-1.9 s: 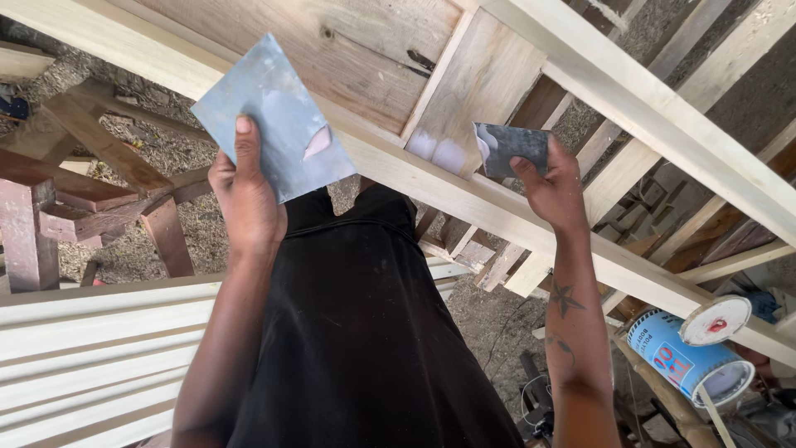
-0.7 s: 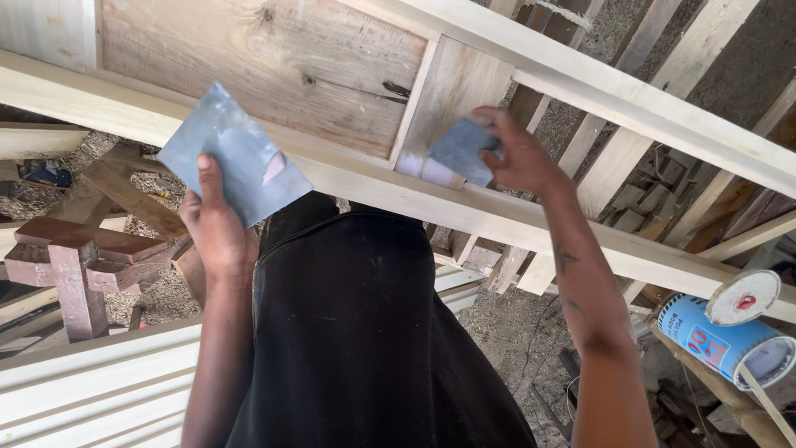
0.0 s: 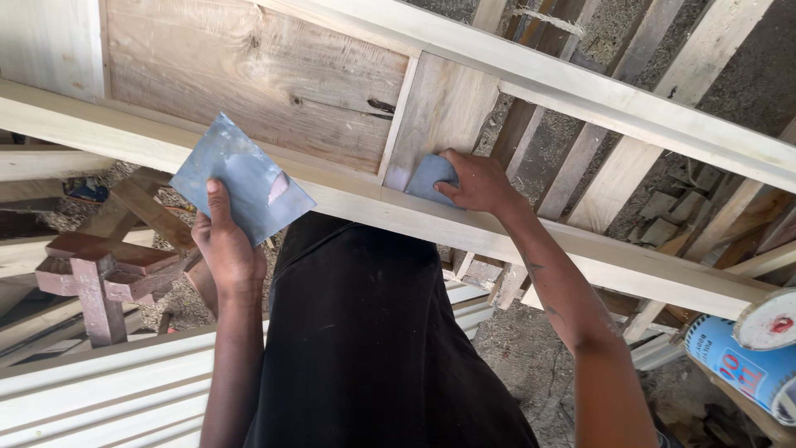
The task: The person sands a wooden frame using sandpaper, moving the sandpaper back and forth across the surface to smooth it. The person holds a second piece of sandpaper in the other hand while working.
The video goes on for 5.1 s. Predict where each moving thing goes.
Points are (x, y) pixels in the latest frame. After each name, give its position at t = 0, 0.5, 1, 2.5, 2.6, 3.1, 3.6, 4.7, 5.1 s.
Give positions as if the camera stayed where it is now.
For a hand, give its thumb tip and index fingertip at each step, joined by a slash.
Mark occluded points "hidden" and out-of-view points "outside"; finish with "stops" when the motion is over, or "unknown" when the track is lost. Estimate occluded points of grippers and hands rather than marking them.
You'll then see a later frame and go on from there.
large light-blue metal scraper sheet: (243, 179) (240, 175) (243, 169) (248, 170) (249, 170) (246, 172) (238, 172) (259, 161) (307, 139)
small dark-gray metal scraper sheet: (434, 179) (429, 179) (424, 176) (427, 155) (422, 166) (416, 163) (429, 133) (442, 114) (522, 144)
left hand: (210, 184)/(226, 174) (208, 181)/(227, 174) (211, 176)/(229, 166) (214, 176)/(232, 164) (217, 175)/(233, 163) (215, 180)/(232, 167) (208, 179)/(223, 168) (229, 169)/(248, 155) (278, 147)/(306, 141)
right hand: (440, 189)/(442, 160) (430, 187)/(439, 161) (427, 180)/(430, 158) (432, 164)/(442, 148) (427, 175)/(437, 158) (422, 172)/(426, 151) (431, 141)/(445, 120) (465, 124)/(463, 113) (561, 181)/(555, 165)

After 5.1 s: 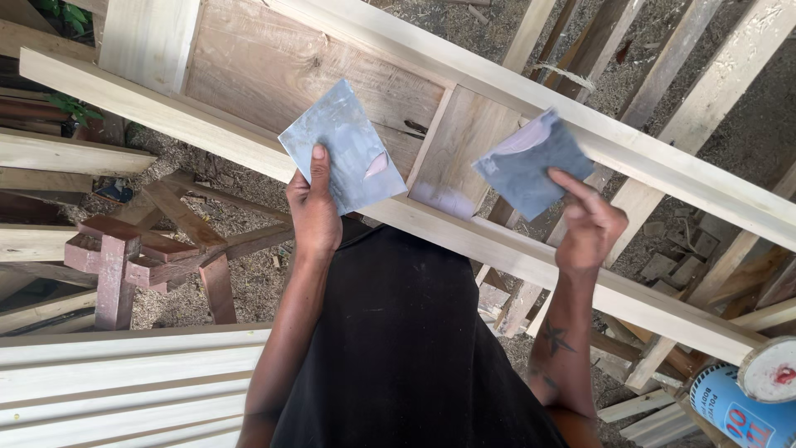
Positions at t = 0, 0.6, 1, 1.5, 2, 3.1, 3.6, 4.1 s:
large light-blue metal scraper sheet: (342, 148) (375, 155) (384, 157) (234, 116) (178, 146) (360, 147) (342, 134) (380, 134)
small dark-gray metal scraper sheet: (534, 165) (463, 198) (441, 206) (539, 185) (641, 199) (447, 218) (488, 190) (474, 191)
left hand: (317, 152)/(340, 151) (360, 154)/(376, 166) (373, 156)/(388, 176) (193, 119)/(212, 103) (139, 150)/(162, 132) (326, 170)/(354, 149) (311, 148)/(337, 148) (365, 150)/(382, 153)
right hand: (568, 199)/(562, 186) (488, 209)/(475, 201) (460, 234)/(427, 210) (553, 194)/(568, 166) (648, 210)/(661, 185) (433, 255)/(445, 243) (493, 194)/(486, 183) (480, 213)/(449, 204)

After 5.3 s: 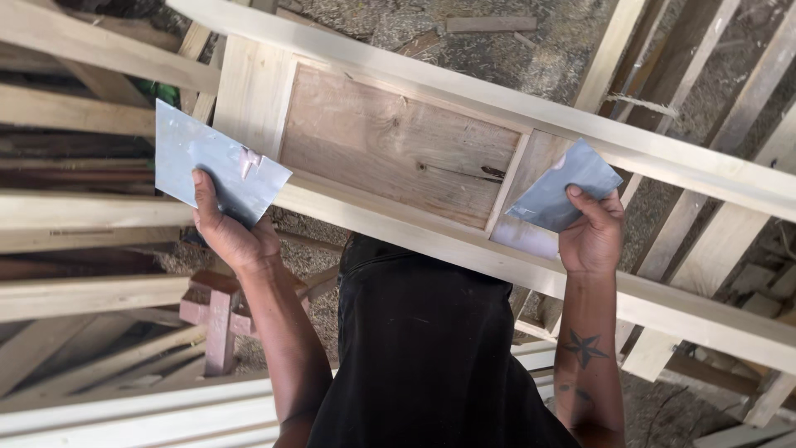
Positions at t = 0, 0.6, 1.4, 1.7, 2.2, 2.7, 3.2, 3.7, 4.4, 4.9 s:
large light-blue metal scraper sheet: (218, 163) (228, 70) (240, 46) (257, 63) (264, 84) (270, 91) (267, 95) (279, 98) (361, 116) (166, 80)
small dark-gray metal scraper sheet: (563, 187) (521, 176) (515, 184) (504, 193) (487, 194) (473, 153) (445, 184) (444, 192) (403, 176) (513, 204)
left hand: (195, 177)/(201, 155) (206, 62)/(217, 53) (216, 40)/(227, 31) (238, 59)/(249, 54) (246, 80)/(252, 71) (249, 86)/(255, 78) (251, 92)/(255, 77) (262, 103)/(272, 97) (353, 121)/(362, 133) (137, 81)/(157, 73)
right hand: (572, 192)/(587, 166) (519, 177)/(525, 169) (514, 189)/(517, 176) (507, 193)/(496, 185) (475, 211)/(475, 194) (475, 163)/(464, 147) (456, 199)/(448, 180) (449, 201)/(431, 183) (412, 207)/(383, 176) (526, 212)/(538, 191)

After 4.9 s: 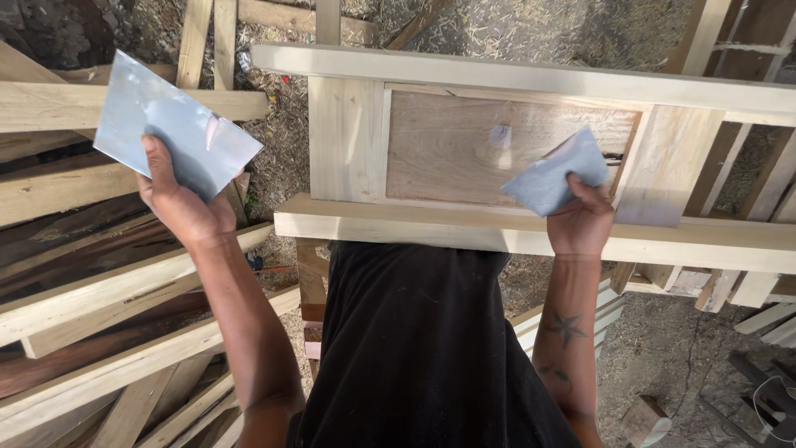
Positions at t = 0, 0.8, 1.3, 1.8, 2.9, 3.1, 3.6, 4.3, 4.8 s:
large light-blue metal scraper sheet: (172, 128) (217, 131) (249, 104) (277, 110) (272, 119) (273, 128) (284, 120) (459, 122) (367, 63)
small dark-gray metal scraper sheet: (556, 174) (663, 189) (584, 145) (518, 160) (514, 172) (552, 151) (536, 155) (535, 162) (530, 209)
left hand: (146, 140)/(159, 121) (197, 136)/(202, 113) (232, 104)/(233, 84) (257, 111)/(258, 96) (252, 127)/(253, 109) (253, 127)/(254, 112) (264, 123)/(262, 107) (443, 131)/(441, 152) (342, 76)/(358, 98)
right hand: (573, 181)/(582, 155) (658, 197)/(675, 185) (585, 153)/(590, 136) (520, 176)/(509, 157) (523, 179)/(508, 167) (548, 166)/(533, 150) (526, 180)/(516, 153) (536, 195)/(510, 167) (518, 212)/(506, 201)

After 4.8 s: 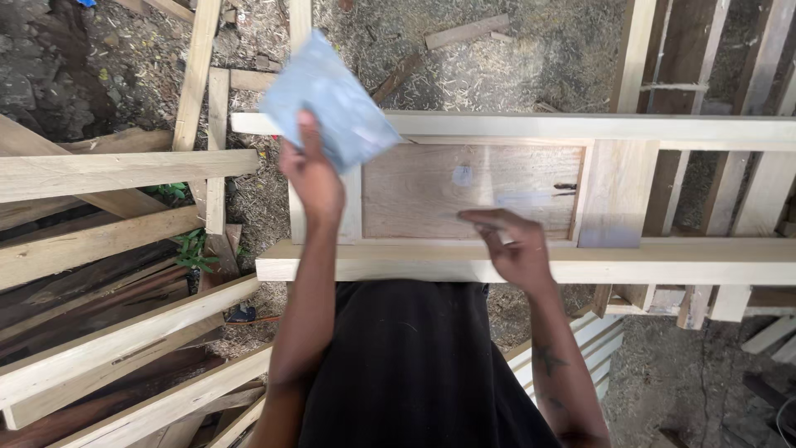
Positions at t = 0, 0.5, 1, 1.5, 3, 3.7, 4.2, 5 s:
large light-blue metal scraper sheet: (328, 102) (200, 175) (184, 151) (174, 159) (187, 141) (212, 129) (248, 167) (278, 135)
small dark-gray metal scraper sheet: (488, 224) (625, 214) (641, 209) (634, 215) (526, 162) (550, 164) (558, 106) (534, 140)
left hand: (305, 115)/(325, 133) (170, 183)/(185, 164) (154, 161)/(171, 140) (147, 166)/(157, 145) (165, 141)/(174, 130) (189, 124)/(199, 114) (226, 166)/(234, 149) (256, 134)/(266, 130)
right hand: (478, 228)/(464, 218) (629, 220)/(651, 199) (647, 225)/(662, 189) (644, 228)/(659, 194) (515, 168)/(526, 152) (548, 176)/(550, 149) (548, 128)/(541, 102) (546, 145)/(527, 133)

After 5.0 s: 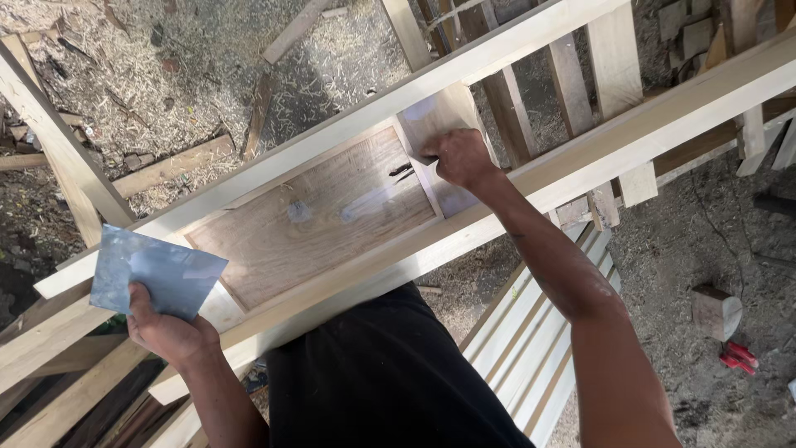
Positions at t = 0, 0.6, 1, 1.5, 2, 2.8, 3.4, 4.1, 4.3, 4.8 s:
large light-blue metal scraper sheet: (155, 274) (189, 282) (262, 265) (271, 259) (274, 240) (383, 176) (371, 163) (293, 208) (298, 214) (290, 209)
small dark-gray metal scraper sheet: (429, 154) (454, 106) (446, 136) (462, 118) (471, 138) (472, 211) (481, 172) (488, 117) (478, 126) (464, 151)
left hand: (128, 288)/(144, 273) (166, 296)/(174, 280) (243, 280)/(245, 261) (254, 274)/(258, 258) (255, 252)/(259, 242) (371, 204)/(383, 189) (368, 182)/(379, 184) (273, 228)/(276, 209) (279, 231)/(280, 214) (270, 229)/(273, 212)
right hand: (442, 155)/(421, 150) (453, 125)/(431, 105) (453, 139)/(431, 127) (451, 137)/(436, 111) (464, 154)/(448, 142) (476, 205)/(469, 205) (466, 197)/(451, 184) (485, 139)/(467, 116) (465, 145)/(453, 120) (478, 159)/(452, 148)

